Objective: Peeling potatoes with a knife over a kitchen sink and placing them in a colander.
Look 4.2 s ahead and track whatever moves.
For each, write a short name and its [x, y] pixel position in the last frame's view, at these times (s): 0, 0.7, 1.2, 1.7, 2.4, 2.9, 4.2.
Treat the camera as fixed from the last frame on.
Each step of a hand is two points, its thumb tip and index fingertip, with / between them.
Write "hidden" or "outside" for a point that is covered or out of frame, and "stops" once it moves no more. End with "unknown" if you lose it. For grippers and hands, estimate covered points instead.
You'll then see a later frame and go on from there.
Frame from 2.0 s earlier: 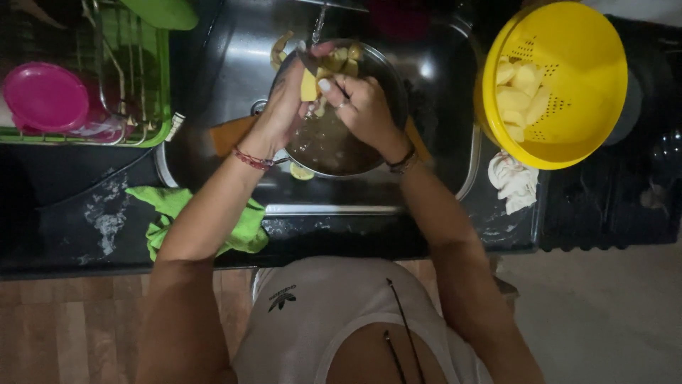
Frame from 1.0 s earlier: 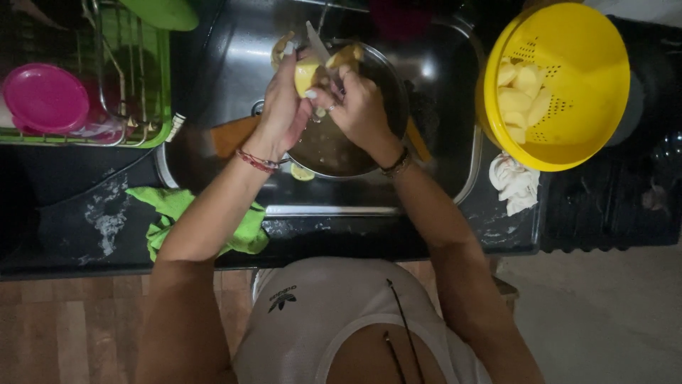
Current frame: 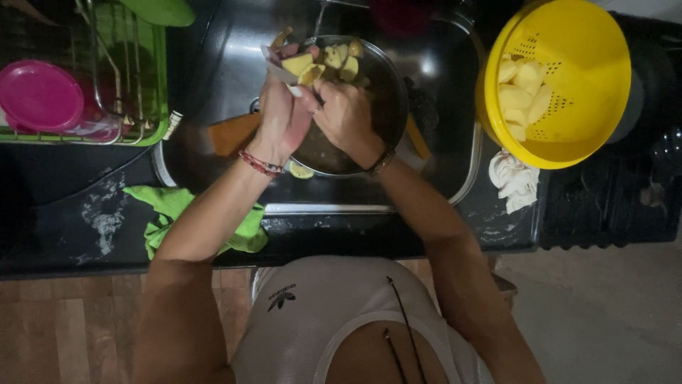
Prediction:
small kitchen knife: [285, 74] [377, 38] [350, 63] [577, 52] [393, 66] [380, 79] [365, 54]
potato: [297, 66] [330, 37] [335, 62] [411, 60] [534, 57] stops
left hand: [274, 56]/[299, 50] [322, 18]/[333, 26] [317, 43]/[318, 8] [340, 134]/[340, 125] [347, 167]/[349, 137] [320, 153]/[319, 152] [329, 83]/[324, 94]
right hand: [299, 91]/[321, 100] [369, 60]/[365, 75] [345, 64]/[348, 38] [534, 67]/[558, 66] [389, 93]/[399, 82] [382, 105]/[385, 94] [373, 83]/[369, 89]

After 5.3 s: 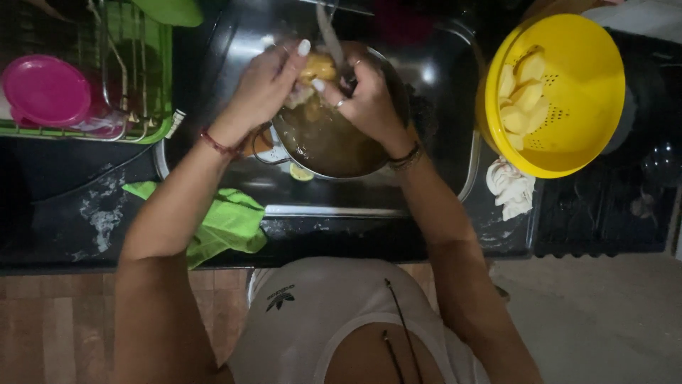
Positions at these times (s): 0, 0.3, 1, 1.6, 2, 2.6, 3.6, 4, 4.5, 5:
small kitchen knife: [331, 43] [330, 45] [319, 44] [312, 50] [312, 41] [307, 50] [327, 43] [314, 47] [320, 37] [314, 63]
potato: [317, 70] [314, 65] [316, 69] [317, 70] [308, 70] [314, 66] [319, 63] [313, 71] [315, 56] [314, 65]
left hand: [305, 53]/[307, 50] [306, 48]/[312, 46] [307, 52]/[304, 54] [297, 51]/[301, 54] [300, 50]/[311, 42] [290, 50]/[311, 52] [309, 56]/[305, 45] [287, 48]/[310, 69] [288, 62]/[301, 39] [294, 59]/[306, 38]
right hand: [319, 86]/[330, 61] [319, 85]/[333, 81] [331, 67]/[341, 83] [316, 79]/[339, 89] [310, 89]/[331, 75] [311, 88]/[320, 74] [340, 69]/[340, 88] [319, 83]/[327, 88] [310, 84]/[321, 74] [316, 86]/[313, 98]

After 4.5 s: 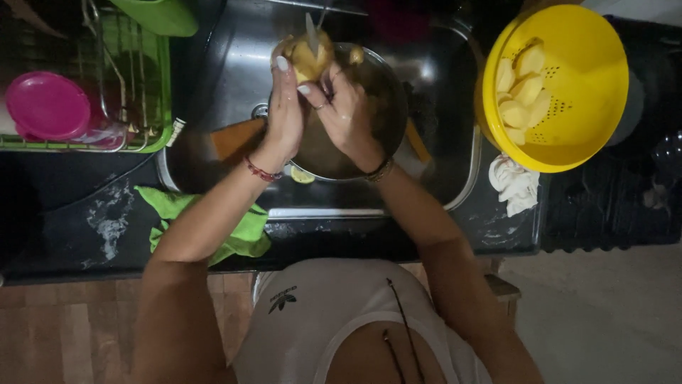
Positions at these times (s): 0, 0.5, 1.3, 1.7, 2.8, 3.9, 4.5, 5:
small kitchen knife: [313, 41] [309, 66] [290, 71] [311, 57] [340, 43] [294, 68] [290, 73] [310, 51]
potato: [309, 60] [309, 69] [306, 63] [299, 70] [315, 60] [303, 72] [305, 82] [313, 81]
left hand: [282, 67]/[295, 43] [288, 64]/[299, 42] [280, 65]/[306, 49] [275, 50]/[306, 39] [318, 77]/[295, 54] [276, 61]/[310, 54] [294, 61]/[308, 57] [306, 65]/[323, 80]
right hand: [305, 87]/[316, 77] [311, 89]/[310, 101] [305, 95]/[318, 105] [297, 105]/[329, 100] [329, 78]/[334, 64] [310, 86]/[319, 90] [299, 97]/[328, 101] [307, 110]/[336, 99]

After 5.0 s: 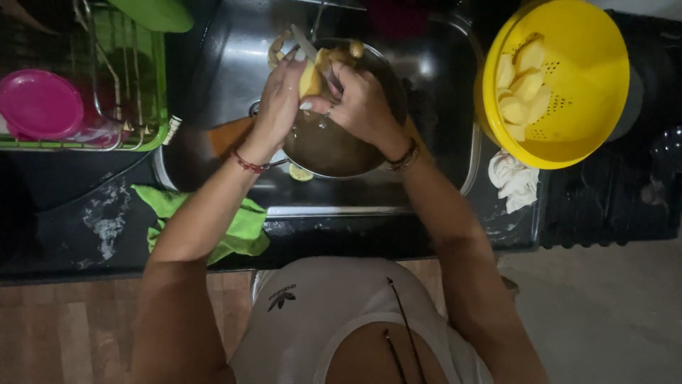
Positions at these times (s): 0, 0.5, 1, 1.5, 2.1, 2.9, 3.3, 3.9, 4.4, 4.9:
small kitchen knife: [307, 47] [293, 82] [296, 68] [319, 41] [309, 49] [304, 62] [301, 63] [326, 45] [326, 41] [352, 46]
potato: [310, 78] [309, 79] [306, 77] [312, 63] [309, 83] [309, 83] [307, 83] [297, 63] [316, 46] [312, 51]
left hand: [303, 61]/[321, 77] [296, 60]/[313, 80] [286, 60]/[313, 79] [296, 57]/[315, 62] [296, 65]/[315, 89] [294, 57]/[320, 85] [295, 60]/[323, 82] [272, 39]/[317, 42] [311, 20]/[334, 32] [300, 22]/[329, 30]
right hand: [305, 107]/[334, 96] [304, 100]/[327, 95] [300, 103]/[329, 96] [330, 68]/[336, 94] [307, 114]/[342, 95] [312, 97]/[328, 96] [304, 104]/[331, 96] [341, 67]/[340, 91] [319, 68]/[351, 67] [351, 75]/[360, 88]

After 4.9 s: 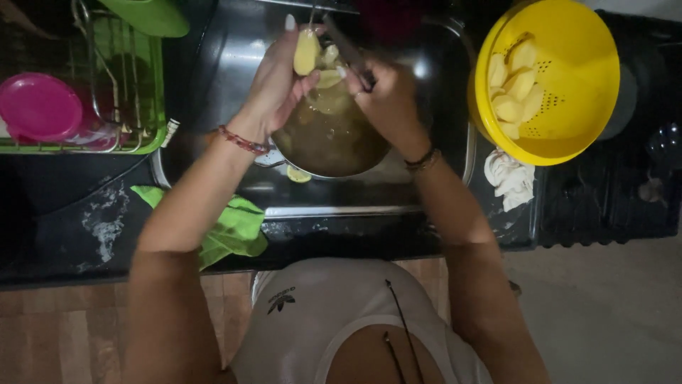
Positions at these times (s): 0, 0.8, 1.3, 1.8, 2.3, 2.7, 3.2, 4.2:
small kitchen knife: [344, 45] [464, 49] [559, 51] [335, 42] [313, 38] [310, 30] [308, 40] [317, 36]
potato: [306, 51] hidden hidden [515, 84] stops
left hand: [292, 22]/[322, 30] [300, 86]/[296, 74] [311, 108]/[312, 110] [307, 57]/[318, 53] [285, 37]/[293, 58] [285, 39]/[296, 54] [296, 43]/[303, 53] [297, 45]/[297, 43]

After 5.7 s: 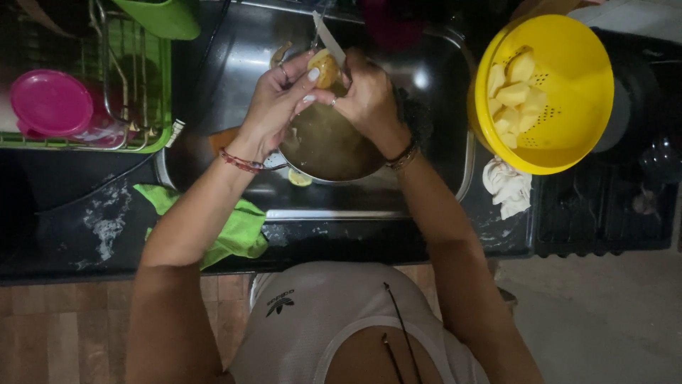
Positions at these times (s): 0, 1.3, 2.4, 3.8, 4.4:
small kitchen knife: [330, 42] [329, 40] [312, 59] [316, 50] [294, 69]
small potato: [323, 69] [320, 69] [316, 76] [302, 78] [302, 82]
left hand: [317, 77]/[319, 55] [312, 77]/[320, 47] [312, 86]/[319, 60] [292, 63]/[314, 54] [297, 64]/[314, 59]
right hand: [307, 98]/[347, 79] [311, 95]/[340, 81] [312, 96]/[329, 94] [300, 94]/[320, 89] [308, 88]/[312, 91]

